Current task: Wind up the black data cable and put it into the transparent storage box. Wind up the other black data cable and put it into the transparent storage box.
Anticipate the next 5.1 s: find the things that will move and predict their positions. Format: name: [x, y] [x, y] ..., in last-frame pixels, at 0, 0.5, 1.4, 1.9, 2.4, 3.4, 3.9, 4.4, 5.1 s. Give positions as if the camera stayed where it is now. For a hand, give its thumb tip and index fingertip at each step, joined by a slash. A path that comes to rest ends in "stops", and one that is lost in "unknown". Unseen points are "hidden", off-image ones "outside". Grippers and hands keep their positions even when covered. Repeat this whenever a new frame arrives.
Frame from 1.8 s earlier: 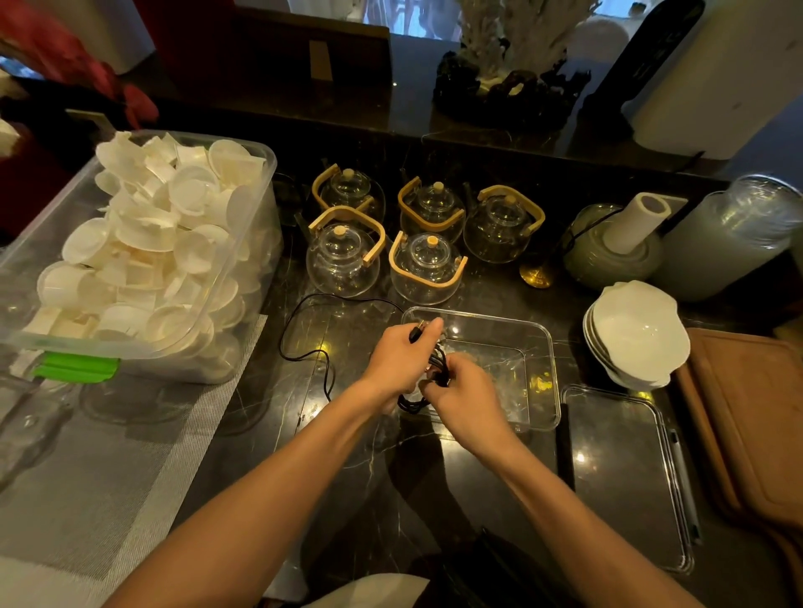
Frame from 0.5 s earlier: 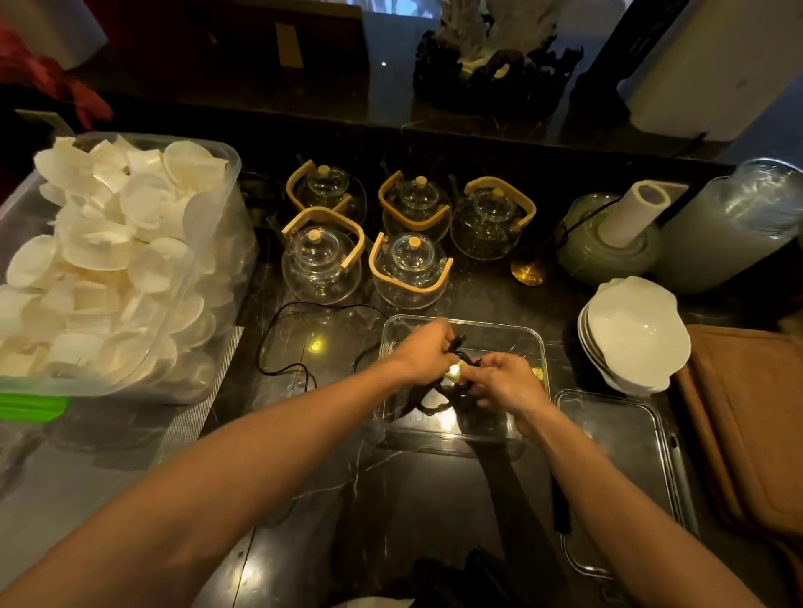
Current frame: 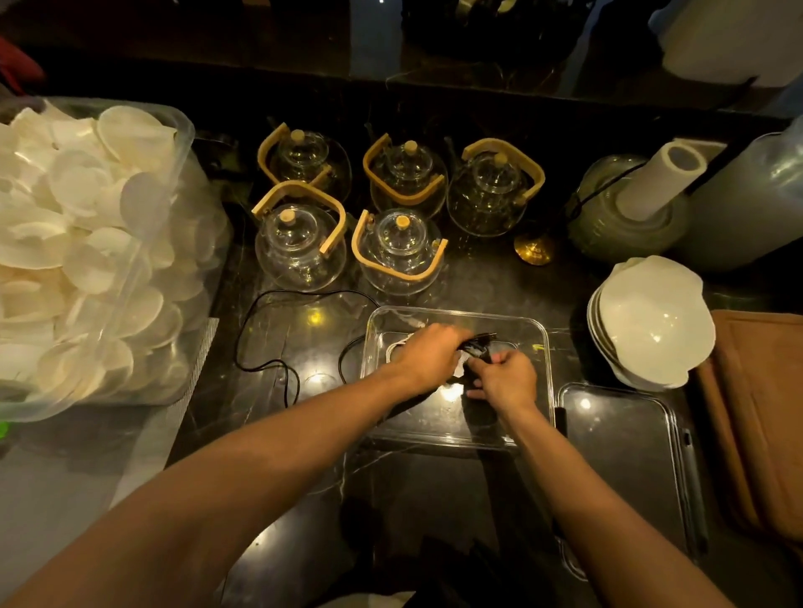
black data cable: [469, 356] [459, 360] [447, 365] [431, 379] stops
black data cable: [289, 323] [289, 323] [289, 323] [289, 323] [289, 323] [285, 355] [284, 331] [303, 368] [350, 419]
left hand: [454, 355]/[472, 345] [433, 352]/[450, 341] [423, 344]/[436, 335] [324, 335]/[326, 325] [281, 398]/[271, 377] [279, 388]/[283, 375] [267, 356]/[284, 338] [280, 370]/[270, 375] [348, 394]/[359, 367]
right hand: [470, 362]/[483, 364] [469, 360]/[482, 355] [478, 359]/[488, 356] [405, 344]/[402, 355] [312, 391]/[314, 375] [282, 393]/[279, 401] [282, 362]/[280, 375] [372, 378]/[335, 369] [363, 352]/[346, 371]

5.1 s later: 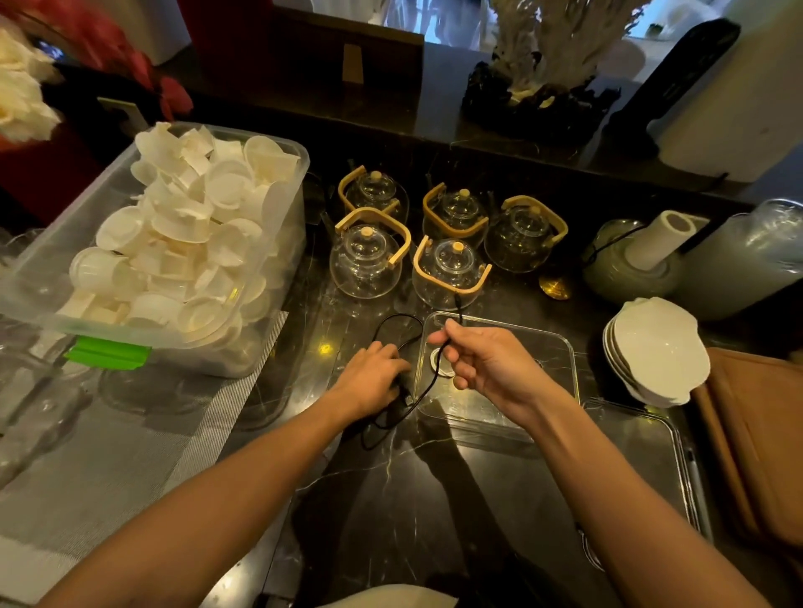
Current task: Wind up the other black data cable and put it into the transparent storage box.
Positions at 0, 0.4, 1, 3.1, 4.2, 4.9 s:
black data cable: [408, 399] [398, 425] [419, 488] [547, 436] [519, 403] [508, 396]
left hand: [400, 383]/[410, 363] [402, 383]/[393, 377] [447, 326]/[455, 340] [512, 343]/[542, 410] [516, 310]/[491, 350] [506, 320]/[512, 348]
right hand: [446, 325]/[426, 342] [441, 321]/[424, 340] [470, 436]/[470, 445] [509, 344]/[523, 367] [502, 381]/[490, 383] [488, 387]/[477, 391]

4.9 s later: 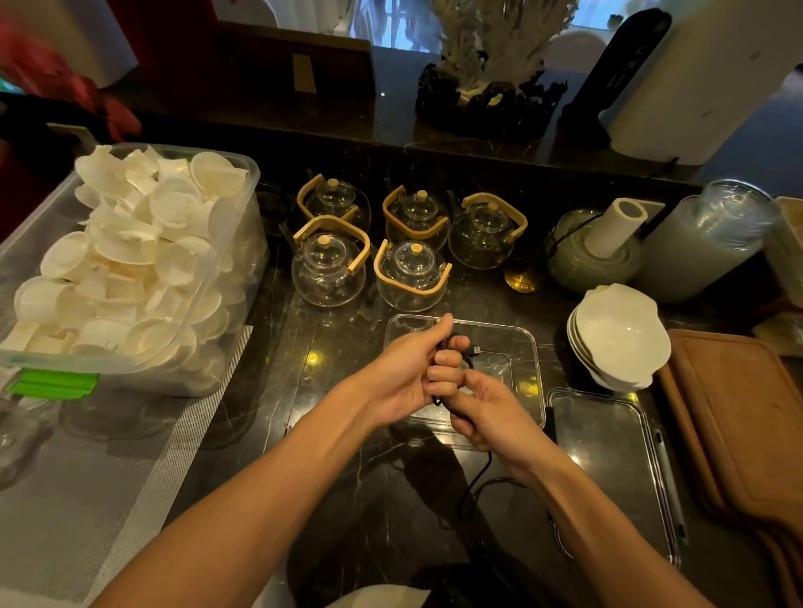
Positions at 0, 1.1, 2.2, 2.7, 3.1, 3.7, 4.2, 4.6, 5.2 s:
black data cable: [447, 396] [442, 374] [446, 387] [446, 361] [436, 352] [471, 379] [451, 376] [451, 375] [449, 383]
left hand: [452, 320]/[459, 347] [442, 330]/[466, 352] [467, 348]/[489, 379] [440, 318]/[467, 330] [425, 301]/[450, 309] [466, 343]/[446, 363] [441, 339]/[435, 358] [440, 344]/[438, 362] [444, 352]/[438, 367]
right hand: [441, 387]/[433, 392] [464, 335]/[458, 352] [478, 344]/[482, 353] [456, 362]/[454, 359] [458, 399]/[469, 439] [461, 374]/[457, 380] [462, 388]/[443, 384] [440, 389]/[445, 388] [452, 373]/[449, 359]

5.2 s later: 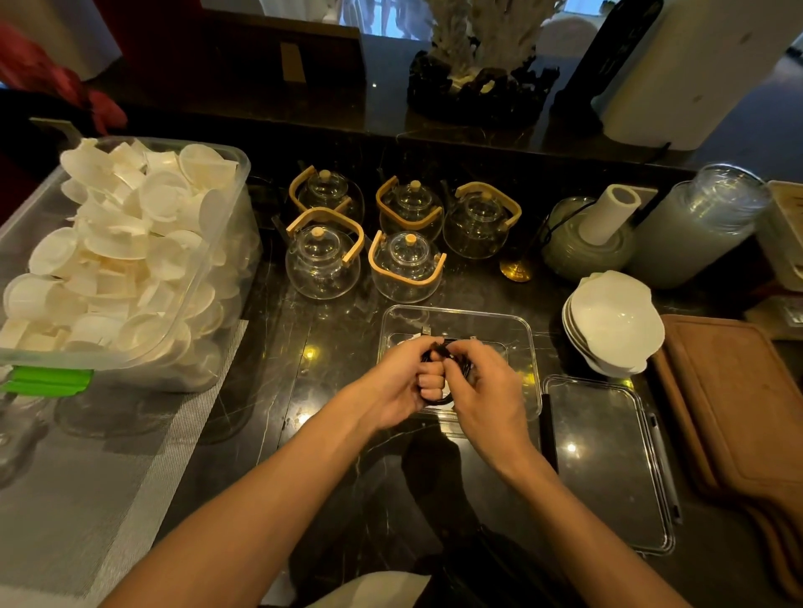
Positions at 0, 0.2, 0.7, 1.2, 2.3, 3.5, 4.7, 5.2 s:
black data cable: [445, 371] [439, 369] [451, 356] [444, 356] [470, 355] [441, 364] [429, 393] [427, 390]
left hand: [440, 341]/[434, 355] [428, 340]/[425, 353] [441, 324]/[432, 343] [433, 332]/[432, 349] [470, 333]/[475, 348] [436, 351]/[437, 364] [422, 372]/[435, 368] [455, 359]/[457, 353]
right hand: [449, 362]/[445, 348] [454, 348]/[454, 341] [459, 370]/[465, 375] [443, 378]/[439, 370] [509, 330]/[493, 331] [458, 359]/[456, 361] [450, 387]/[448, 400] [485, 361]/[486, 374]

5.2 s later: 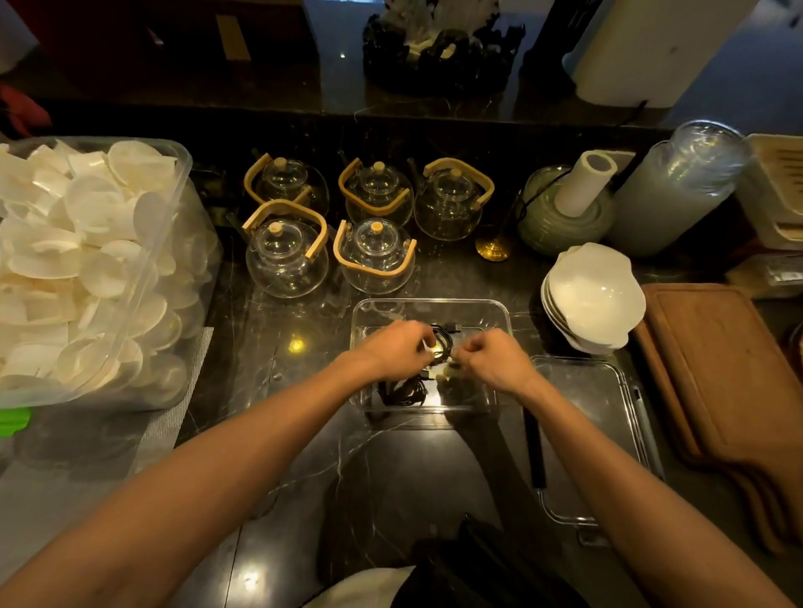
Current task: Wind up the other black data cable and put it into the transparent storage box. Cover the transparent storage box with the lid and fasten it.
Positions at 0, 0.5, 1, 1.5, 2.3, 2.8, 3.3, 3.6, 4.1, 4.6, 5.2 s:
transparent lid with dark latches: [590, 439] [590, 439] [590, 439] [606, 439] [688, 453] [670, 387] [490, 344] [443, 343] [435, 340] [434, 348] [434, 354]
left hand: [431, 352]/[433, 345] [563, 414]/[571, 375] [535, 475]/[567, 451] [545, 462]/[556, 466] [661, 435]/[666, 412] [566, 358]/[542, 317] [403, 320]/[393, 323] [366, 328]/[353, 340] [356, 318]/[352, 323] [356, 329]/[353, 336] [351, 338]/[348, 337]
right hand: [462, 351]/[463, 365] [602, 417]/[622, 379] [593, 539]/[604, 470] [602, 542]/[618, 477] [728, 498]/[731, 502] [789, 412]/[788, 416] [585, 322]/[580, 328] [522, 313]/[514, 314] [515, 315]/[512, 332] [516, 326]/[510, 338] [516, 331]/[513, 345]

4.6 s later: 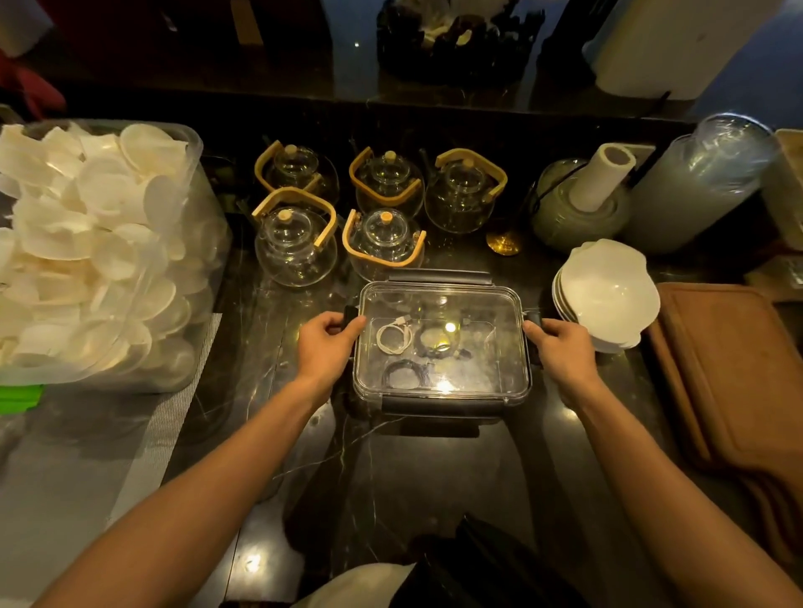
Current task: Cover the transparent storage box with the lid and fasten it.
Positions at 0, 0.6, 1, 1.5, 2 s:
left hand: [363, 319]/[360, 325] [357, 328]/[355, 327] [357, 327]/[366, 337] [446, 315]/[444, 278] [446, 313]/[442, 281]
right hand: [525, 321]/[519, 333] [525, 326]/[521, 340] [526, 326]/[520, 354] [447, 413]/[473, 330] [453, 412]/[467, 335]

